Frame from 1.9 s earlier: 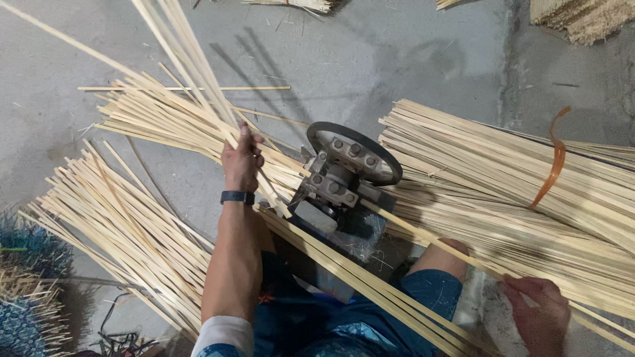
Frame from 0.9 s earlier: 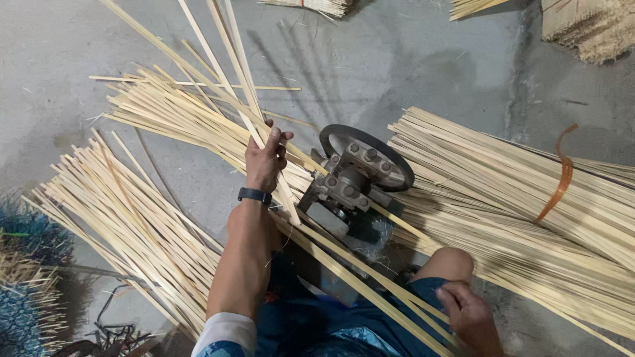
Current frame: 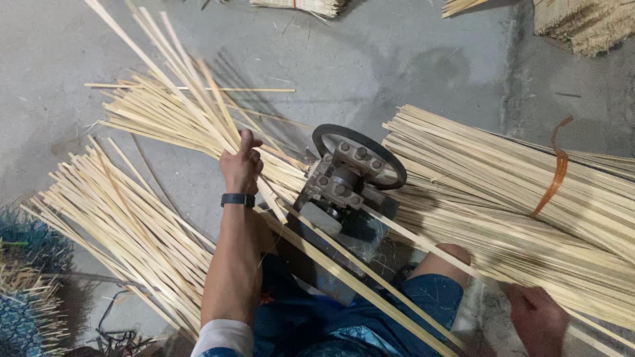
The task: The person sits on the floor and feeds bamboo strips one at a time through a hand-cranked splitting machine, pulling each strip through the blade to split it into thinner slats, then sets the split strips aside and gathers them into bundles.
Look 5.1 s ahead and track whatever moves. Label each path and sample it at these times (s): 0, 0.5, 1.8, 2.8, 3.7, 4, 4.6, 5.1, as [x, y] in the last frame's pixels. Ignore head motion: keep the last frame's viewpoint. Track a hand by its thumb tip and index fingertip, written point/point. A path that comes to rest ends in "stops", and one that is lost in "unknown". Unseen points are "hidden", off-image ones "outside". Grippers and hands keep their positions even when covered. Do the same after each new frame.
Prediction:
bunch of thin split bamboo slats: [210, 114] [235, 104] [235, 120] [211, 117] [250, 125] [235, 118] [221, 114] [242, 112]
single bamboo strip: [491, 280] [314, 173] hidden hidden hidden hidden hidden hidden
single bamboo strip: [377, 280] [381, 280] [312, 171] hidden hidden hidden hidden hidden
single bamboo strip: hidden hidden [365, 292] [495, 283] [296, 159] [213, 115] hidden hidden
single bamboo strip: hidden hidden hidden [384, 295] [411, 295] [501, 303] [417, 229] [265, 131]
left hand: [246, 131]/[246, 134] [272, 135]/[269, 135] [268, 135]/[258, 130] [235, 130]/[240, 131] [271, 133]/[265, 130] [250, 125]/[250, 128] [253, 134]/[260, 137] [273, 130]/[268, 130]
right hand: [511, 291]/[509, 288] [384, 285]/[384, 268] [375, 288]/[376, 280] [510, 297]/[513, 293] [434, 309]/[430, 306] [505, 298]/[500, 294] [413, 261]/[413, 252] [394, 295]/[392, 288]

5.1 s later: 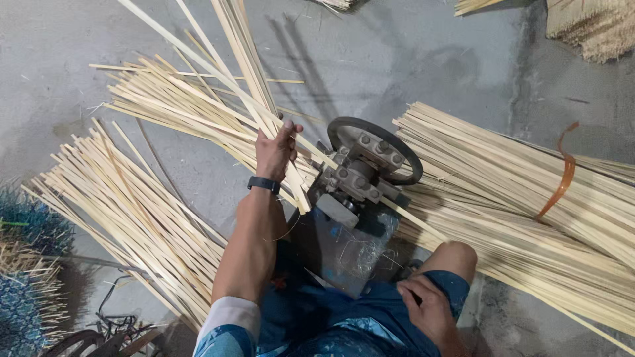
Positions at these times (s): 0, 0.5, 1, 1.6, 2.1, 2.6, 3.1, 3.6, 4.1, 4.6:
bunch of thin split bamboo slats: [260, 99] [214, 103] [89, 205] hidden hidden hidden hidden hidden hidden hidden
large loose bundle of bamboo strips: [536, 258] [536, 258] [536, 258] [536, 258] [536, 258] [567, 272] [547, 300] [556, 299] outside outside
left hand: [290, 120]/[284, 120] [237, 121]/[245, 121] [148, 242]/[155, 250] [381, 284]/[385, 267] [494, 261]/[495, 243] [504, 257]/[525, 212] [486, 292]/[501, 250] [499, 295]/[500, 259] outside/[602, 337] outside
right hand: [401, 290]/[399, 283] [372, 291]/[369, 286] [348, 291]/[348, 288] [551, 345]/[539, 339] [514, 282]/[505, 275] [513, 235]/[515, 232] [500, 279]/[493, 274] [510, 280]/[507, 276] outside outside

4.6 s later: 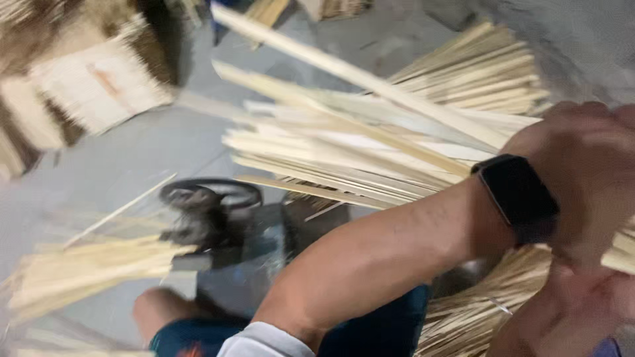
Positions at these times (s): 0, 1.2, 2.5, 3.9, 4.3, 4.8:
large loose bundle of bamboo strips: [486, 159] [346, 276] [344, 286] [340, 280] stops
single bamboo strip: hidden hidden [324, 252] [394, 214] [314, 216] [80, 239]
left hand: [540, 255]/[626, 158] [300, 332]/[276, 266] [243, 294]/[240, 271] [133, 278]/[140, 275] [141, 245]/[146, 241] [138, 226]/[145, 221]
right hand: outside [354, 316]/[356, 304] [314, 262]/[318, 255] [410, 217]/[410, 208] [313, 248]/[312, 241] [346, 241]/[344, 238]

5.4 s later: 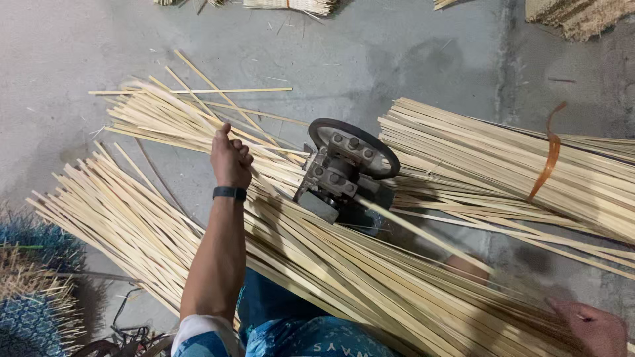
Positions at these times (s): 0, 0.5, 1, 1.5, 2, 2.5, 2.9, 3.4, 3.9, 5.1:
bunch of thin split bamboo slats: hidden hidden hidden [212, 111] [231, 121] [260, 120] [253, 120] [209, 112] [234, 113] [194, 104]
single bamboo strip: [226, 134] [244, 100] [246, 99] hidden hidden hidden hidden hidden hidden hidden
single bamboo strip: [511, 281] [454, 248] [239, 121] hidden hidden hidden hidden hidden hidden hidden
single bamboo strip: hidden hidden hidden [475, 277] [487, 263] [294, 156] [208, 99] hidden hidden hidden
single bamboo strip: hidden hidden hidden hidden [419, 249] [410, 237] [402, 236] [477, 259] [478, 262] [154, 70]
left hand: [221, 127]/[231, 124] [278, 139]/[283, 145] [277, 136]/[282, 138] [234, 124]/[239, 125] [259, 138]/[258, 140] [275, 134]/[278, 140] [272, 131]/[274, 134] [225, 132]/[237, 130] [269, 142]/[265, 144] [225, 121]/[233, 123]
right hand: [548, 300]/[548, 293] [421, 258]/[424, 251] [429, 274]/[430, 269] [497, 297]/[501, 287] [483, 268]/[481, 257] [380, 245]/[381, 236] [374, 234]/[371, 227] [477, 262]/[473, 252] [433, 239]/[430, 233] [517, 288]/[520, 282]

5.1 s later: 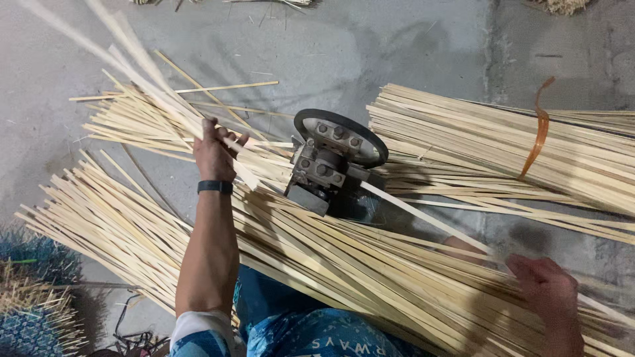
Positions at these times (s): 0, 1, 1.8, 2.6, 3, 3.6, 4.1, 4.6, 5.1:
bunch of thin split bamboo slats: [174, 104] [224, 98] [201, 110] [223, 100] [194, 102] [231, 105] [223, 101] [195, 107] [221, 102]
single bamboo strip: [501, 258] [233, 117] hidden hidden hidden hidden hidden hidden hidden
single bamboo strip: hidden [435, 250] [482, 246] [160, 81] hidden hidden hidden hidden hidden
single bamboo strip: hidden hidden [402, 243] [491, 256] [466, 241] [283, 149] [150, 75] hidden hidden
single bamboo strip: hidden hidden hidden hidden hidden [416, 250] [501, 260] [425, 219] [233, 119]
left hand: [207, 119]/[216, 121] [259, 125]/[262, 130] [237, 127]/[238, 132] [259, 124]/[259, 125] [226, 119]/[231, 122] [262, 127]/[259, 127] [258, 124]/[255, 125] [239, 125]/[238, 131] [261, 126]/[257, 124]
right hand: [512, 266]/[514, 259] [414, 250]/[411, 245] [422, 239]/[424, 226] [466, 244]/[466, 240] [435, 224]/[429, 218] [377, 239]/[376, 237] [493, 256]/[496, 250] [402, 242]/[402, 232] [397, 248]/[398, 240]

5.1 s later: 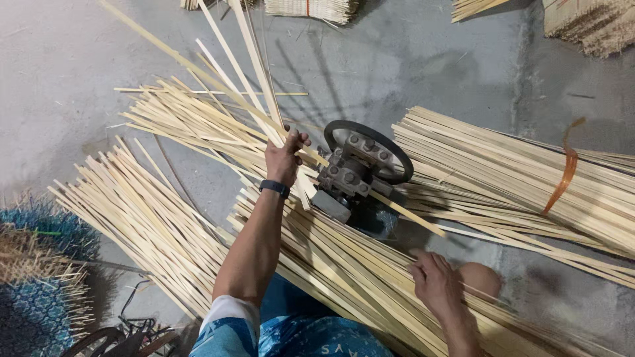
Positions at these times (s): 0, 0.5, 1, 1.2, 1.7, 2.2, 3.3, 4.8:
bunch of thin split bamboo slats: [260, 104] [250, 102] [246, 102] [256, 104] [266, 105] [260, 103] [256, 100] [253, 95]
single bamboo strip: [268, 121] [179, 63] hidden hidden hidden hidden hidden hidden
single bamboo strip: [427, 266] [452, 282] [511, 281] [482, 264] [305, 150] [192, 73] hidden hidden
single bamboo strip: hidden hidden hidden hidden [428, 267] [521, 289] [259, 115] hidden
single bamboo strip: hidden hidden hidden hidden hidden hidden [490, 292] [167, 69]
left hand: [294, 131]/[289, 128] [279, 121]/[277, 124] [283, 133]/[279, 134] [296, 140]/[284, 134] [296, 131]/[292, 132] [284, 124]/[284, 127] [292, 132]/[287, 129] [284, 129]/[281, 129]
right hand: [412, 266]/[413, 259] [441, 282]/[443, 272] [511, 288]/[532, 287] [459, 262]/[468, 249] [399, 260]/[401, 257] [516, 284]/[518, 279] [503, 296]/[504, 288] [511, 293]/[516, 286]

